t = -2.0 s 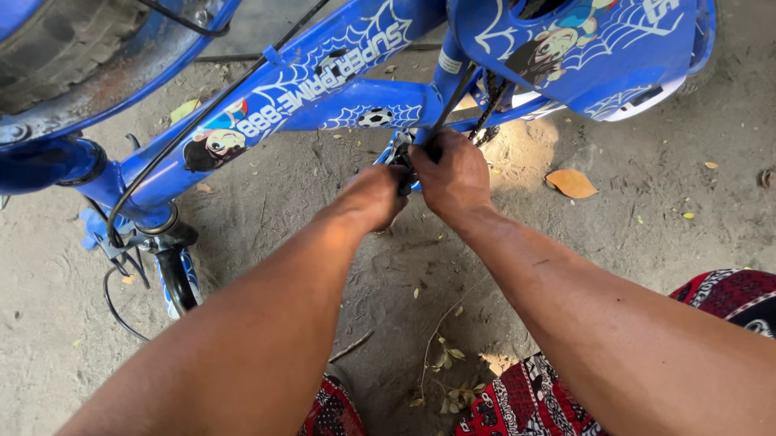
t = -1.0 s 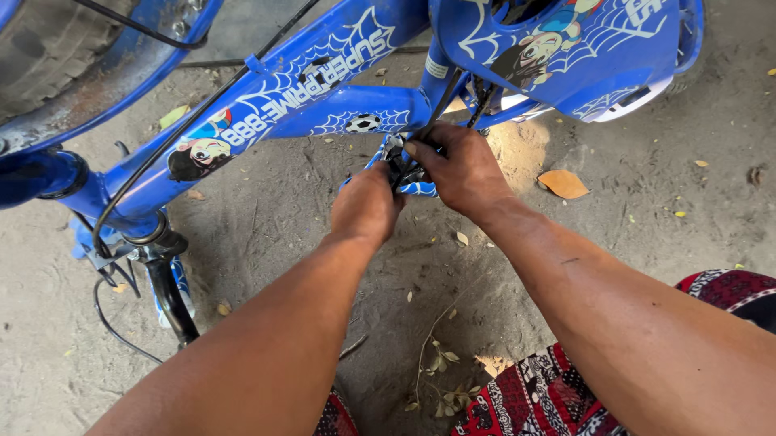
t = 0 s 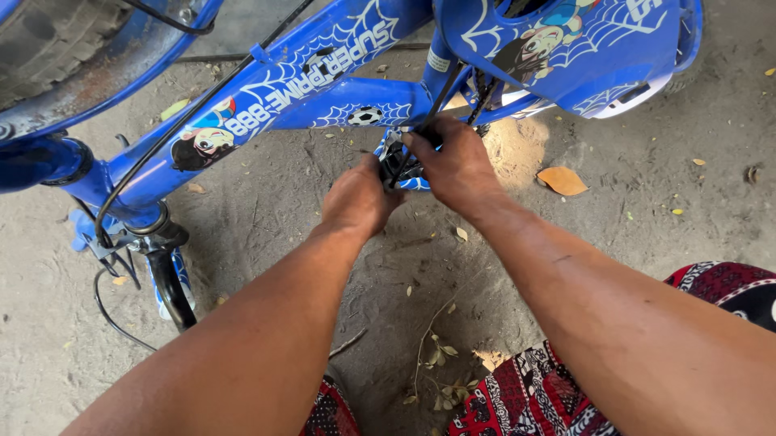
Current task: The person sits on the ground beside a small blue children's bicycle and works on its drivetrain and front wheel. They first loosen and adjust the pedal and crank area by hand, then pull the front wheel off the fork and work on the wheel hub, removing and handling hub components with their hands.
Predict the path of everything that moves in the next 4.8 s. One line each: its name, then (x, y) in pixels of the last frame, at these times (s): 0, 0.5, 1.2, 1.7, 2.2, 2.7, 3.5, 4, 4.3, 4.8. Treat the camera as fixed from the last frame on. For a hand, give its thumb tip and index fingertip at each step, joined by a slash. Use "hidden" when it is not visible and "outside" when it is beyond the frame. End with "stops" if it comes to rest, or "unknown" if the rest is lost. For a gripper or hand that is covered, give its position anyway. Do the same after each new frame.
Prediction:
long screwdriver with yellowish handle: (427, 121) (434, 119) (413, 148) (416, 136) (421, 133) (397, 123) (405, 120) hidden hidden hidden
blue cartoon-printed chain guard: (567, 48) (567, 48) (567, 48) (567, 48) (558, 57) (528, 72) (503, 61) (513, 52) (524, 60) (537, 48)
left hand: (404, 196)/(378, 176) (405, 200)/(384, 177) (399, 181)/(400, 171) (413, 166)/(410, 163) (415, 169)/(411, 166) (397, 155)/(388, 164) (412, 145)/(389, 138) (473, 51)/(434, 52) (488, 11)/(454, 28) outside
right hand: (408, 138)/(416, 140) (406, 138)/(422, 143) (419, 115)/(428, 118) (442, 91)/(448, 99) (463, 73)/(456, 85) (453, 106)/(445, 104) (482, 138)/(480, 142) (528, 110)/(572, 86) (581, 49)/(567, 47) outside/(600, 9)

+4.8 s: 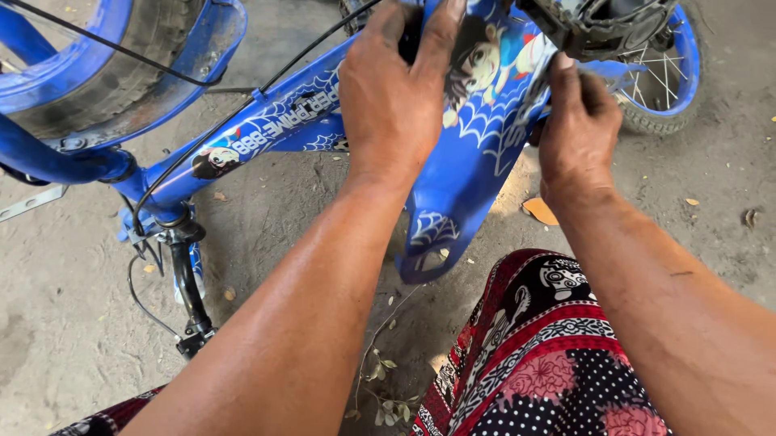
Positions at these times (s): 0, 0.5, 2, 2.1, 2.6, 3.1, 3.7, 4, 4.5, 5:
blue cartoon-printed chain guard: (479, 109) (487, 109) (498, 102) stops
small dark nuts and bolts: hidden hidden hidden hidden hidden hidden hidden hidden (436, 133) outside
left hand: (454, 6)/(425, 22) (463, 3)/outside (325, 287)/(315, 278) (327, 299)/(312, 289) (324, 292)/(314, 293) (348, 238)/(357, 248) (364, 211)/(377, 219) (376, 207)/(389, 210) (423, 102)/(461, 98) outside
right hand: (569, 56)/(546, 78) (582, 69)/(561, 84) (375, 261)/(377, 270) (366, 277)/(368, 285) (354, 278)/(355, 283) (356, 246)/(358, 243) (379, 217)/(381, 221) (400, 212)/(398, 213) (513, 87)/(492, 101) outside

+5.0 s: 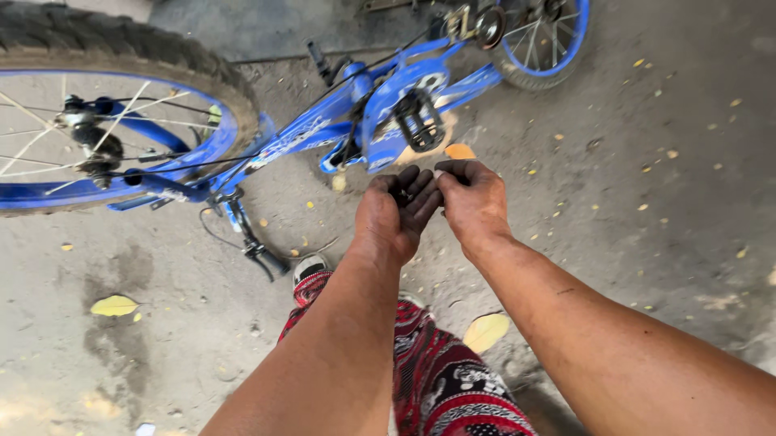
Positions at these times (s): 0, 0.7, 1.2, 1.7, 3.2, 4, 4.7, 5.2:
small blue-rimmed wheel with sprocket: (542, 27) (542, 27) (542, 27) (542, 27) (542, 27) (439, 52) (428, 21) (397, 5)
small dark nuts and bolts: (404, 194) (483, 125) (489, 83) (460, 34) hidden hidden hidden hidden
left hand: (393, 177)/(414, 173) (473, 109)/(491, 100) (473, 72)/(486, 61) (442, 29)/(453, 19) outside (399, 32)/(380, 34) (392, 18)/(374, 34) (386, 29)/(363, 32)
right hand: (439, 173)/(437, 169) (516, 86)/(507, 89) (512, 38)/(504, 48) (474, 5)/(463, 5) outside outside outside outside

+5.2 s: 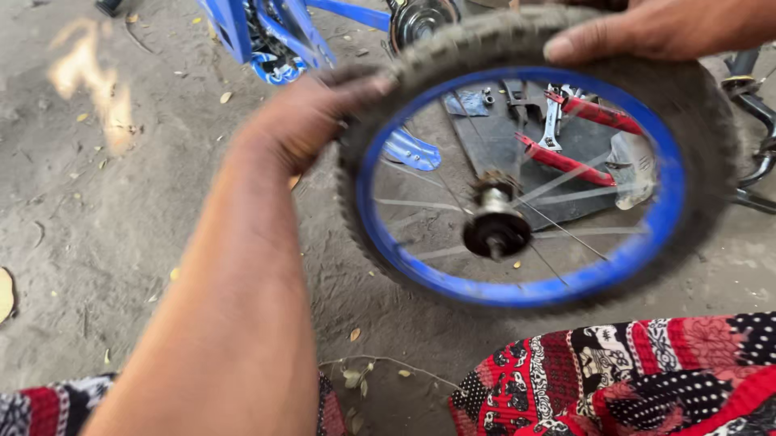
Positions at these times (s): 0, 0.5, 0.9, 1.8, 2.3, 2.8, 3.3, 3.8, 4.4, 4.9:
small blue-rimmed wheel with sprocket: (521, 182) (485, 150) (566, 172) (602, 176) (515, 133) (469, 114) (469, 147) (470, 139) (475, 134) (476, 111)
left hand: (382, 92)/(382, 75) (441, 12)/(451, 79) (645, 41)/(597, 112) (399, 209)/(408, 230) (359, 130)/(376, 142) (374, 125)/(385, 135) (423, 167)/(434, 163) (419, 160)/(436, 160) (405, 146)/(425, 150) (398, 114)/(422, 134)
right hand: (555, 62)/(573, 62) (558, 41)/(553, 50) (586, 33)/(565, 37) (663, 72)/(649, 94) outside/(594, 17) (569, 31)/(526, 65) (538, 34)/(530, 48) (567, 10)/(550, 33) outside/(516, 8) outside

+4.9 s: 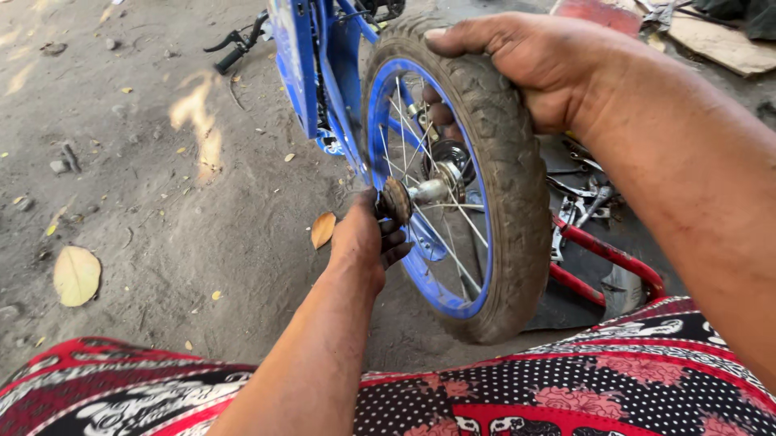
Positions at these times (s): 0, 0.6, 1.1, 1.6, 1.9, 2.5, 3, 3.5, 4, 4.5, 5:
small blue-rimmed wheel with sprocket: (446, 188) (459, 193) (462, 188) (435, 182) (412, 184) (388, 185) (396, 184) (400, 179) (391, 171) (397, 168) (389, 174)
left hand: (369, 191)/(389, 208) (392, 216)/(409, 230) (393, 221)/(410, 228) (374, 209)/(391, 217) (367, 202)/(383, 207) (346, 186)/(361, 194) (341, 183)/(361, 187) (331, 183)/(349, 177) (324, 183)/(346, 174) (323, 175)/(345, 168) (316, 188)/(335, 179)
right hand: (436, 39)/(417, 73) (435, 53)/(421, 91) (438, 46)/(428, 87) (431, 71)/(417, 103) (393, 125)/(389, 126) (472, 136)/(467, 156) (448, 183)/(444, 174) (442, 168)/(442, 146) (433, 181)/(436, 144) (434, 185)/(430, 135) (429, 179)/(431, 149)

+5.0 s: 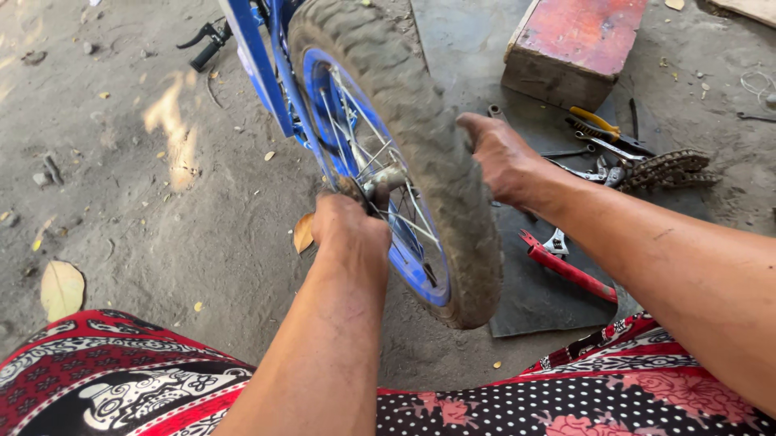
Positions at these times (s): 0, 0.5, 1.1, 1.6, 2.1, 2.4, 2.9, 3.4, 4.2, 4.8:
small blue-rimmed wheel with sprocket: (394, 170) (400, 183) (421, 184) (411, 180) (409, 180) (414, 183) (423, 182) (403, 180) (429, 179) (434, 175)
left hand: (323, 186)/(342, 177) (334, 186)/(362, 186) (347, 184)/(374, 188) (343, 181)/(373, 186) (343, 183)/(368, 186) (345, 182)/(371, 187) (356, 178)/(383, 182) (357, 177)/(396, 160) (345, 213)/(379, 196) (360, 200)/(391, 192)
right hand: (433, 172)/(435, 144) (443, 130)/(422, 157) (441, 141)/(415, 162) (422, 156)/(412, 175) (450, 121)/(409, 158) (448, 136)/(420, 160) (454, 149)/(429, 170) (436, 138)/(411, 169) (458, 149)/(430, 176) (455, 145)/(443, 170)

